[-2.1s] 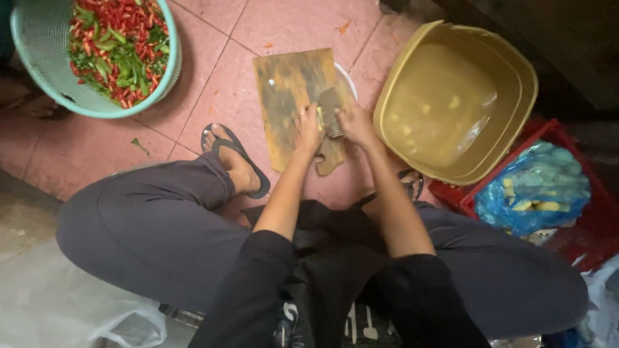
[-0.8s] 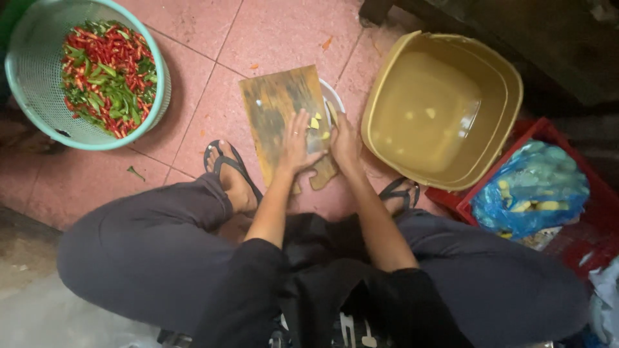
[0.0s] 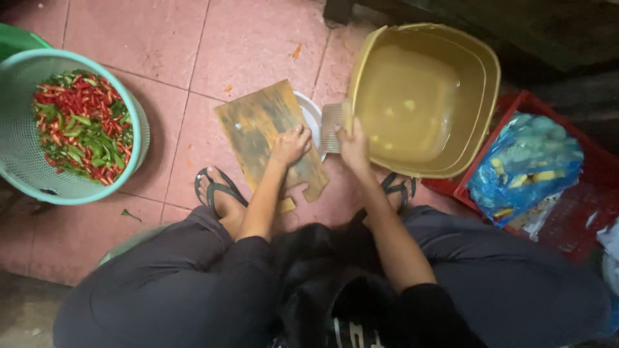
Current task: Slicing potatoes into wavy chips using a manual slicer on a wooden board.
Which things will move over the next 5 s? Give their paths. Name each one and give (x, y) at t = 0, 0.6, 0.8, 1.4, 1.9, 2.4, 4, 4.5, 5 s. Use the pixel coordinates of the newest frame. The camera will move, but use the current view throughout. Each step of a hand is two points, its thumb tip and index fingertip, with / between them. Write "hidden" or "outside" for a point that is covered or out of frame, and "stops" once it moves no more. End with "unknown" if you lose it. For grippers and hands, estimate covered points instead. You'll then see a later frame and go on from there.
crinkle cutter with wooden handle: (337, 127) (470, 158) (500, 160) (564, 187) (336, 155) (485, 166) hidden hidden outside
wooden cutting board: (271, 143) (271, 143) (271, 143) (271, 143) (268, 146) (509, 105) hidden hidden outside
white plastic bowl: (309, 116) (309, 116) (309, 116) (309, 116) (309, 116) (287, 131) hidden hidden hidden
green gas cylinder: hidden hidden hidden hidden outside outside outside outside (287, 86)
cut potato pieces: (351, 129) (387, 124) (371, 133) stops
left hand: (310, 140)/(307, 134) (399, 130)/(397, 119) (346, 127)/(343, 124) (324, 128)/(315, 108) (248, 166)/(253, 177) (274, 147)/(266, 144) outside outside (321, 111)/(300, 122)
right hand: (340, 128)/(344, 119) (470, 161)/(481, 141) (503, 166)/(523, 143) (566, 192)/(588, 173) (342, 154)/(343, 144) (491, 175)/(508, 176) unknown

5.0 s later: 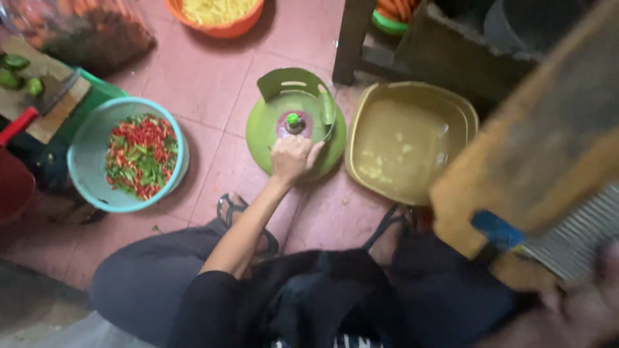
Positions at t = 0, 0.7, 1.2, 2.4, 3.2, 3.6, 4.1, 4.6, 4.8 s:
crinkle cutter with wooden handle: (578, 237) (339, 161) outside outside (610, 246) (540, 188) (435, 159) (267, 123) (245, 119)
wooden cutting board: (537, 155) (293, 138) (263, 137) stops
green gas cylinder: (295, 128) (196, 167) stops
peeled potato: hidden hidden hidden (519, 188) hidden hidden (230, 139) (241, 153) (235, 150)
left hand: (321, 145)/(305, 153) (237, 151)/(238, 143) (426, 202)/(432, 185) (519, 180)/(528, 182) (287, 203)/(315, 235) (209, 190)/(249, 216) (231, 141)/(237, 129) (243, 169)/(233, 146) (243, 163)/(232, 150)
right hand: (599, 244)/(577, 225) (353, 161)/(350, 160) outside outside outside (548, 212)/(556, 172) (442, 178)/(457, 144) (268, 127)/(279, 109) (249, 126)/(255, 107)

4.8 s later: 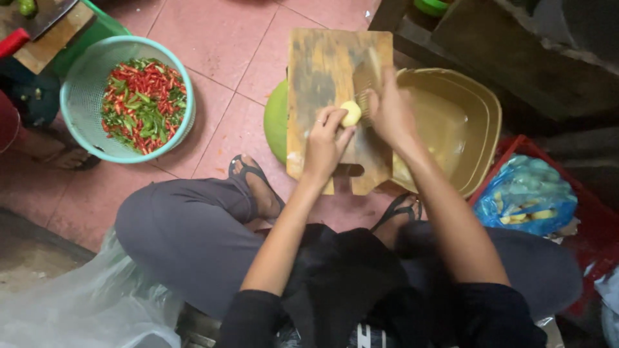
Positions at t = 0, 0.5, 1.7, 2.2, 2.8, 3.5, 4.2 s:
crinkle cutter with wooden handle: (368, 82) (373, 98) (359, 88) (363, 96) (353, 87) (488, 103) (375, 93)
peeled potato: (350, 113) (350, 115) (349, 111) (347, 112) (349, 113) (363, 124) (355, 112)
left hand: (354, 129)/(347, 112) (352, 125)/(344, 112) (351, 121)/(345, 113) (349, 123)/(348, 119) (352, 125)/(349, 109) (375, 122)/(362, 100) (351, 125)/(347, 102)
right hand: (371, 91)/(384, 72) (375, 101)/(388, 84) (363, 96)/(374, 89) (365, 97)/(378, 87) (360, 98)/(370, 89) (492, 99)/(499, 90) (381, 96)/(393, 86)

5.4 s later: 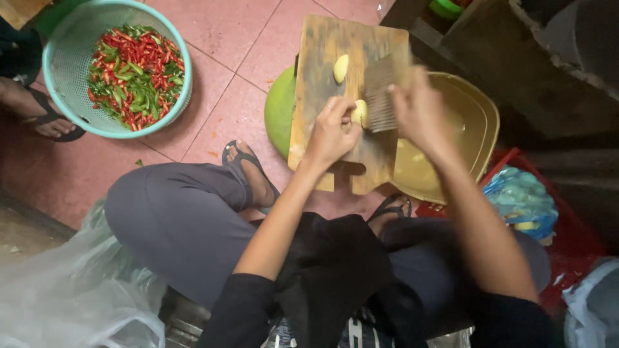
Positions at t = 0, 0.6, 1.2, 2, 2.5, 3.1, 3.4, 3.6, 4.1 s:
crinkle cutter with wooden handle: (388, 90) (401, 92) (382, 91) (370, 94) (400, 107) outside outside outside (408, 94)
peeled potato: (359, 112) (371, 117) (365, 118) (356, 126) (367, 128) hidden hidden hidden hidden
peeled potato half: (340, 69) (340, 69) (340, 69) (340, 69) (340, 69) (340, 69) (340, 69) (353, 62) (362, 110)
left hand: (358, 121)/(356, 107) (368, 133)/(366, 105) (363, 126)/(362, 115) (358, 129)/(358, 117) (373, 141)/(372, 108) (457, 127)/(453, 126) (468, 119)/(467, 112) (385, 66)/(370, 46) (359, 122)/(363, 107)
right hand: (395, 88)/(408, 82) (405, 100)/(417, 89) (385, 97)/(399, 83) (374, 101)/(388, 95) (413, 100)/(422, 91) outside outside outside (418, 96)/(434, 90)

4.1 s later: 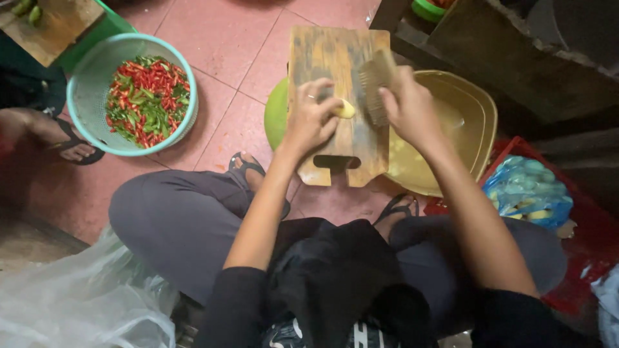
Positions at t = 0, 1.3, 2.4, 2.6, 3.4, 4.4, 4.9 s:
crinkle cutter with wooden handle: (377, 85) (346, 81) (339, 79) (347, 69) (355, 64) outside outside
left hand: (336, 116)/(338, 102) (336, 118)/(340, 106) (337, 106)/(336, 97) (334, 107)/(333, 100) (340, 109)/(334, 91) (491, 218)/(496, 220) (504, 239)/(496, 239)
right hand: (386, 86)/(400, 79) (350, 90)/(359, 77) (346, 85)/(353, 76) (350, 77)/(359, 66) (359, 68)/(370, 58) outside outside

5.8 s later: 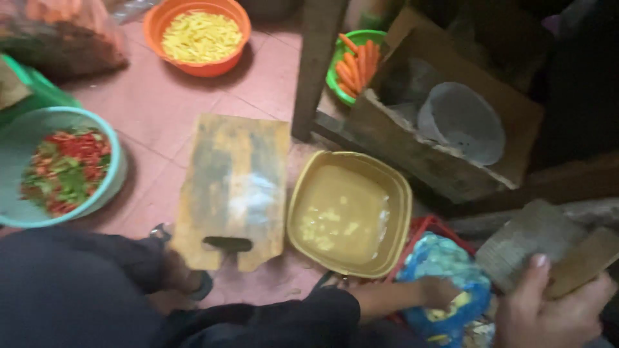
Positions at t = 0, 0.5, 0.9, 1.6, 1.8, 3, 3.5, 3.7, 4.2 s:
crinkle cutter with wooden handle: (546, 251) (303, 154) (246, 155) (235, 145) (233, 140) (243, 166) (311, 140) (329, 141) (306, 149)
peeled potato: hidden (252, 169) (232, 171) (241, 170) (243, 167) (263, 165) (263, 165) (263, 165) (257, 173)
peeled potato half: hidden hidden hidden hidden hidden hidden (236, 149) (243, 124) (233, 134)
left hand: (454, 310)/(456, 296) (248, 174)/(247, 161) (219, 170)/(214, 160) (229, 167)/(223, 162) (232, 165)/(227, 161) (207, 137)/(180, 110) (233, 152)/(229, 143) (235, 131)/(234, 118) (246, 182)/(256, 171)
right hand: (539, 261)/(587, 265) (308, 156)/(320, 146) (246, 153)/(258, 149) (237, 152)/(246, 144) (236, 151)/(243, 143) (247, 161)/(255, 146) (313, 141)/(320, 133) (330, 138)/(337, 131) (305, 147)/(313, 140)

